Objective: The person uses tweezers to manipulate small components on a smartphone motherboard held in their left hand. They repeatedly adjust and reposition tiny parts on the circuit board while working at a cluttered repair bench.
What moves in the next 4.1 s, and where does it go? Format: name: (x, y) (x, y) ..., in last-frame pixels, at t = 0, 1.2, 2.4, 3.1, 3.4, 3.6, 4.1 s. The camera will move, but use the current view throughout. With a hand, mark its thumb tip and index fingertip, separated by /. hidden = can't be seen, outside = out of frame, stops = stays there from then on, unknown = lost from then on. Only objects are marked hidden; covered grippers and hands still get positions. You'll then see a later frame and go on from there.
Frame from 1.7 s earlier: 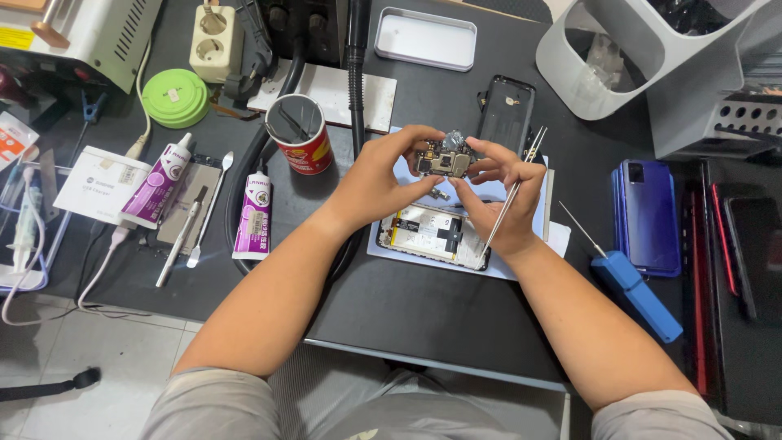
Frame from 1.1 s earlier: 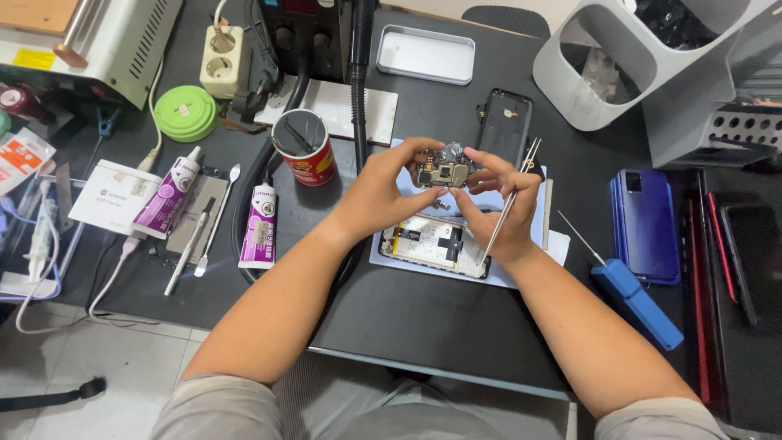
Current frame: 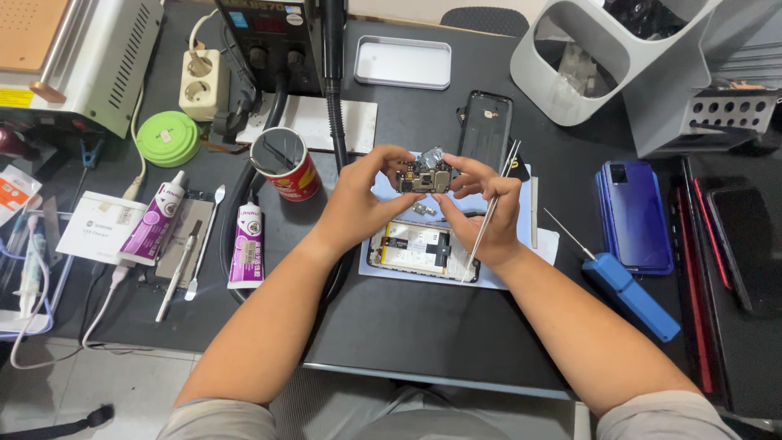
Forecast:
smartphone motherboard: (424, 180) (409, 176) (404, 160) (336, 106) (309, 91) (328, 109) (362, 122)
long metal tweezers: (491, 210) (478, 208) (469, 189) (399, 133) (382, 123) (391, 141) (420, 147)
left hand: (421, 199)/(411, 156) (403, 194)/(397, 147) (398, 180)/(393, 136) (338, 123)/(333, 72) (302, 112)/(293, 59) (322, 129)/(316, 82) (357, 142)/(350, 92)
right hand: (435, 195)/(484, 189) (423, 190)/(469, 186) (417, 176)/(460, 174) (343, 114)/(384, 102) (328, 113)/(369, 100) (341, 127)/(380, 116) (372, 139)/(410, 128)

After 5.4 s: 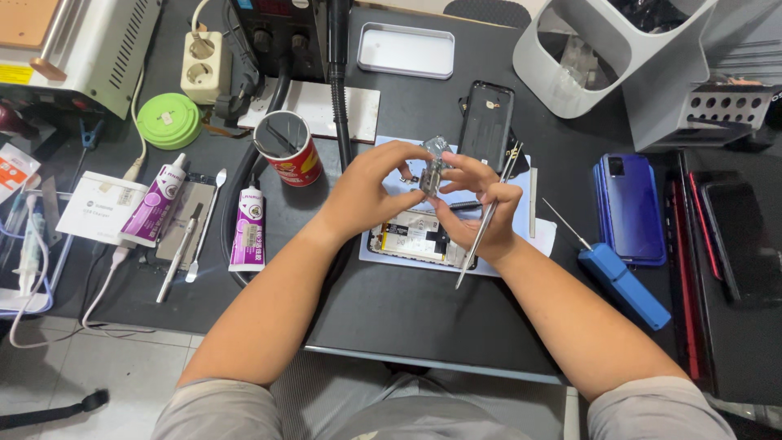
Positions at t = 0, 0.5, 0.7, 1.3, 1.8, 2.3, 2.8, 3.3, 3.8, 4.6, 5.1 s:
smartphone motherboard: (431, 177) (401, 172) (403, 174) (410, 196) (401, 193) (412, 200) (421, 198) (440, 198) (436, 201) (430, 190) (430, 193)
long metal tweezers: (489, 215) (475, 205) (478, 205) (469, 222) (465, 220) (474, 221) (484, 222) (500, 228) (496, 229) (496, 220) (496, 220)
left hand: (424, 195)/(429, 156) (417, 194)/(407, 151) (419, 196)/(410, 154) (400, 209)/(401, 174) (389, 206)/(388, 171) (405, 220)/(398, 179) (416, 221)/(410, 176) (435, 223)/(433, 175) (433, 221)/(430, 174) (428, 210)/(418, 169) (431, 210)/(428, 171)
right hand: (430, 199)/(481, 193) (419, 193)/(467, 183) (420, 195)/(469, 185) (414, 220)/(462, 202) (427, 199)/(456, 197) (439, 198)/(466, 200) (438, 207)/(477, 201) (447, 215)/(493, 207) (444, 215)/(490, 211) (442, 207)/(489, 201) (441, 211)/(488, 204)

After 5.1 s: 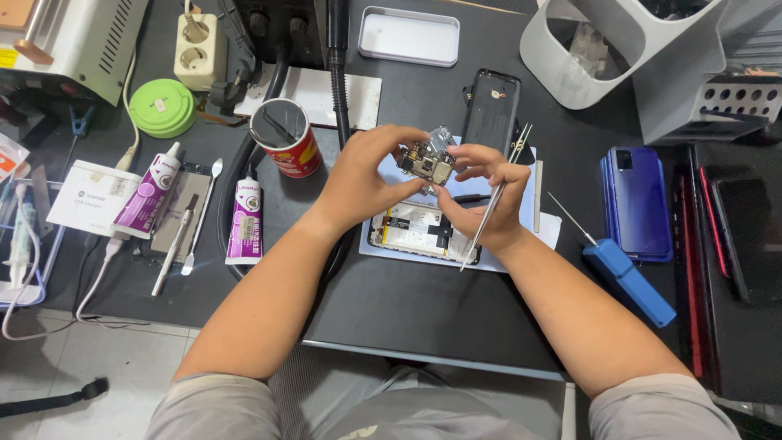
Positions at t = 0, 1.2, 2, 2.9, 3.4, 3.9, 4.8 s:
smartphone motherboard: (425, 165) (434, 172) (410, 160) (404, 170) (402, 185) (404, 196) (405, 196)
long metal tweezers: (496, 196) (512, 194) (508, 192) (517, 200) (501, 210) stops
left hand: (425, 183)/(423, 139) (435, 191)/(445, 155) (424, 178)/(420, 140) (412, 188)/(410, 153) (405, 202)/(405, 165) (406, 213)/(405, 174) (405, 216)/(405, 173)
right hand: (437, 187)/(488, 177) (461, 170)/(501, 171) (497, 176)/(487, 143) (458, 171)/(470, 164) (441, 188)/(446, 178) (439, 194)/(442, 187) (438, 196)/(442, 189)

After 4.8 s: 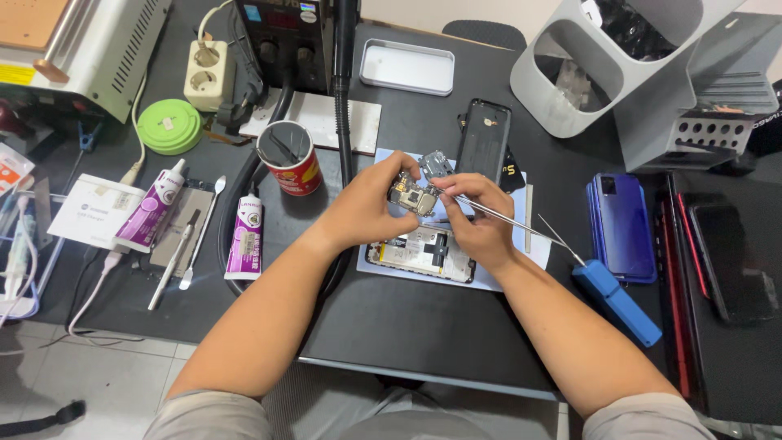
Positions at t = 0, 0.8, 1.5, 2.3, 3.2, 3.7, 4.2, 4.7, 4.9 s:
smartphone motherboard: (413, 197) (414, 198) (413, 204) (413, 214) (419, 214) (424, 207) (422, 205) (416, 200) (418, 196)
long metal tweezers: (501, 216) (501, 215) (498, 220) (503, 226) (510, 226) (512, 225) (496, 223) (488, 222) (485, 220)
left hand: (412, 216)/(413, 175) (414, 216)/(418, 185) (411, 220)/(418, 190) (413, 231)/(415, 201) (419, 231)/(422, 200) (432, 228)/(426, 195) (431, 224)/(423, 191) (424, 216)/(417, 188) (425, 214)/(423, 180)
right hand: (443, 199)/(447, 191) (444, 198)/(448, 191) (442, 203)/(446, 197) (460, 199)/(454, 190) (471, 198)/(466, 190) (468, 200)/(467, 192) (462, 199)/(465, 190) (452, 199)/(455, 191) (450, 199)/(454, 191)

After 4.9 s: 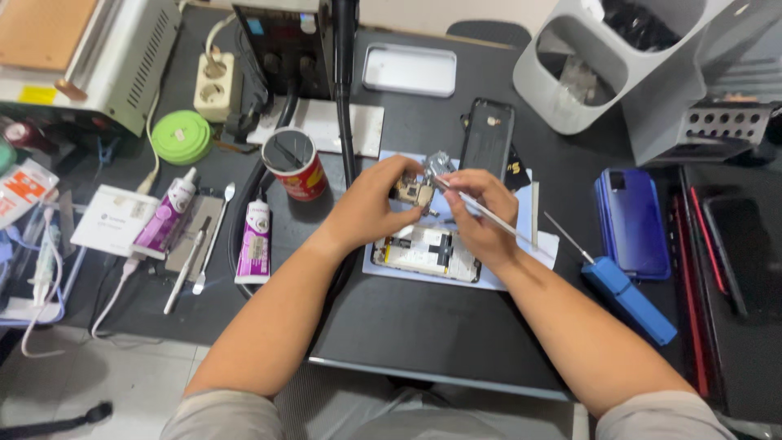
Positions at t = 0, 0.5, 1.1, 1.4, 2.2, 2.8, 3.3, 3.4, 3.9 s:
long metal tweezers: (486, 214) (501, 208) (503, 210) (498, 207) (488, 204) (479, 205) (486, 197) (483, 199) (469, 212)
left hand: (421, 209)/(418, 174) (429, 203)/(433, 170) (430, 205)/(436, 174) (420, 206)/(425, 175) (413, 205)/(416, 171) (406, 205)/(411, 172) (407, 204)/(409, 172) (410, 201)/(406, 169) (412, 204)/(404, 166)
right hand: (448, 193)/(452, 184) (460, 189)/(465, 178) (457, 190)/(461, 185) (450, 189)/(453, 184) (440, 186)/(445, 183) (438, 186)/(442, 181) (456, 168)/(458, 160) (449, 170)/(454, 164) (437, 183)/(436, 176)

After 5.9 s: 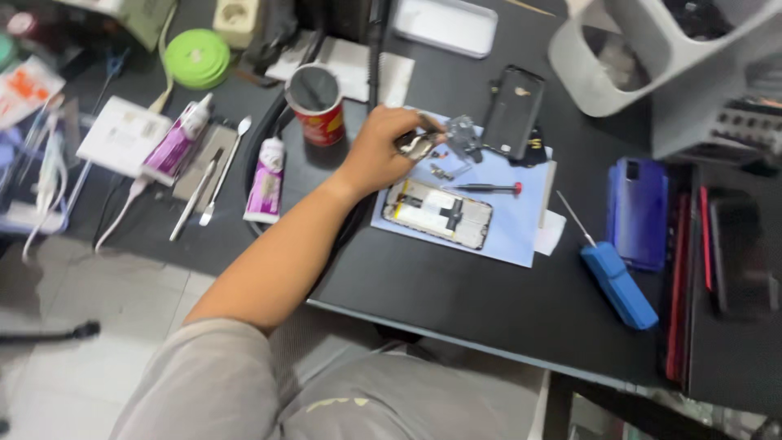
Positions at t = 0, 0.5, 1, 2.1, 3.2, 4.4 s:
smartphone motherboard: (414, 144) (422, 147) (419, 145) (433, 128) (430, 149) (426, 155)
long metal tweezers: (444, 138) (449, 140) (446, 137) (529, 131) (510, 162) (504, 164)
left hand: (448, 141)/(441, 133) (461, 144)/(456, 136) (453, 144)/(450, 135) (440, 144)/(431, 108) (434, 163)/(438, 131) (426, 171)/(433, 141)

